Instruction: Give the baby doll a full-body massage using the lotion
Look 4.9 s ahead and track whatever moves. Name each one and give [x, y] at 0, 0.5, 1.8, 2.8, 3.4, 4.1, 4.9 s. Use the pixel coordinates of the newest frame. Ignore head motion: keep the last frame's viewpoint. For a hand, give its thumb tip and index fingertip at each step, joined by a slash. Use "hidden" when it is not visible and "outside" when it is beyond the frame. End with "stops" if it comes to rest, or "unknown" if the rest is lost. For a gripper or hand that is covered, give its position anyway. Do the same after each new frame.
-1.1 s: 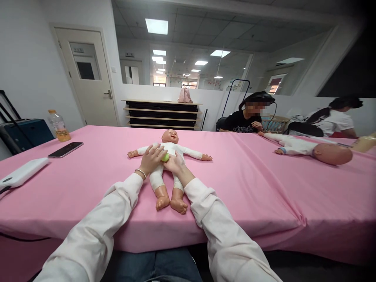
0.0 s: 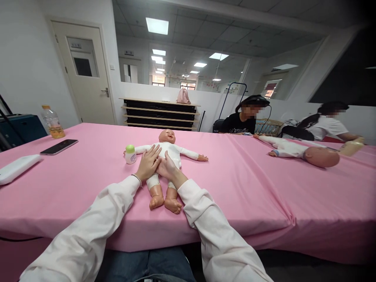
left hand: [159, 157]/[161, 148] [168, 167]/[174, 158] [167, 166]/[171, 157] [171, 150]/[171, 154] [165, 147]/[168, 146] [164, 152]/[169, 151] [164, 156]/[171, 150]
right hand: [164, 151]/[149, 151] [178, 150]/[160, 147] [178, 150]/[162, 146] [167, 149]/[165, 151] [171, 147]/[167, 147] [174, 151]/[169, 150] [173, 155]/[169, 149]

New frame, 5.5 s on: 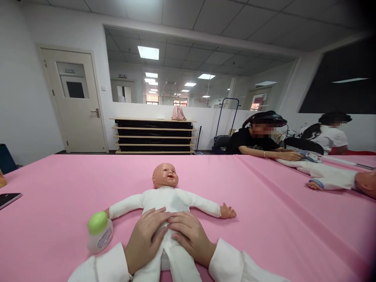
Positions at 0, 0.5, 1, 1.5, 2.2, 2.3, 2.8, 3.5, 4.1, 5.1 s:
left hand: [164, 227]/[171, 215] [157, 224]/[165, 220] [161, 219]/[165, 205] [160, 218]/[166, 204] [159, 220]/[166, 207] [159, 222]/[168, 211] [158, 217]/[167, 209] [160, 223]/[170, 212] [157, 222]/[168, 219] [159, 219]/[168, 210]
right hand: [173, 235]/[164, 227] [175, 227]/[170, 221] [173, 224]/[167, 208] [174, 222]/[169, 203] [176, 220]/[170, 206] [177, 222]/[168, 212] [176, 219]/[170, 206] [175, 224]/[166, 217] [175, 226]/[167, 222] [175, 222]/[170, 212]

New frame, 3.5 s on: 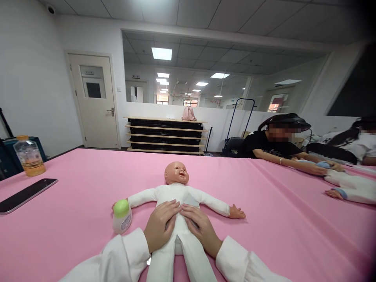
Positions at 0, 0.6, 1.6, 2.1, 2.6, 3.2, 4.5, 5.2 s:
left hand: [173, 217]/[183, 208] [171, 216]/[181, 214] [173, 214]/[180, 206] [176, 214]/[181, 201] [176, 216]/[183, 203] [177, 221]/[184, 208] [154, 199]/[158, 186] [161, 198]/[163, 188]
right hand: [187, 219]/[179, 212] [187, 221]/[180, 217] [187, 218]/[182, 209] [187, 218]/[183, 201] [185, 218]/[178, 205] [186, 222]/[179, 208] [196, 201]/[194, 188] [193, 203]/[188, 191]

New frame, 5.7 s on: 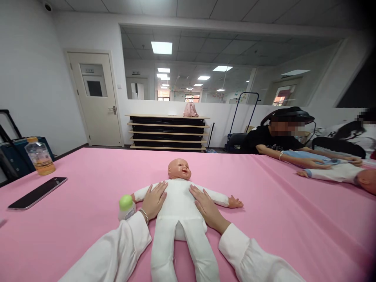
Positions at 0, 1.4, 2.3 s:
left hand: [164, 192]/[167, 183] [163, 192]/[165, 184] [155, 189]/[156, 183]
right hand: [194, 200]/[189, 188] [197, 202]/[194, 188] [202, 193]/[204, 185]

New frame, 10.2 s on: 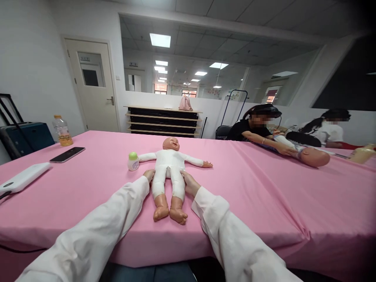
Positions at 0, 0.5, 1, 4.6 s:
right hand: [179, 171]/[175, 172] [177, 169]/[169, 173] [181, 170]/[180, 171] [184, 146]/[183, 145]

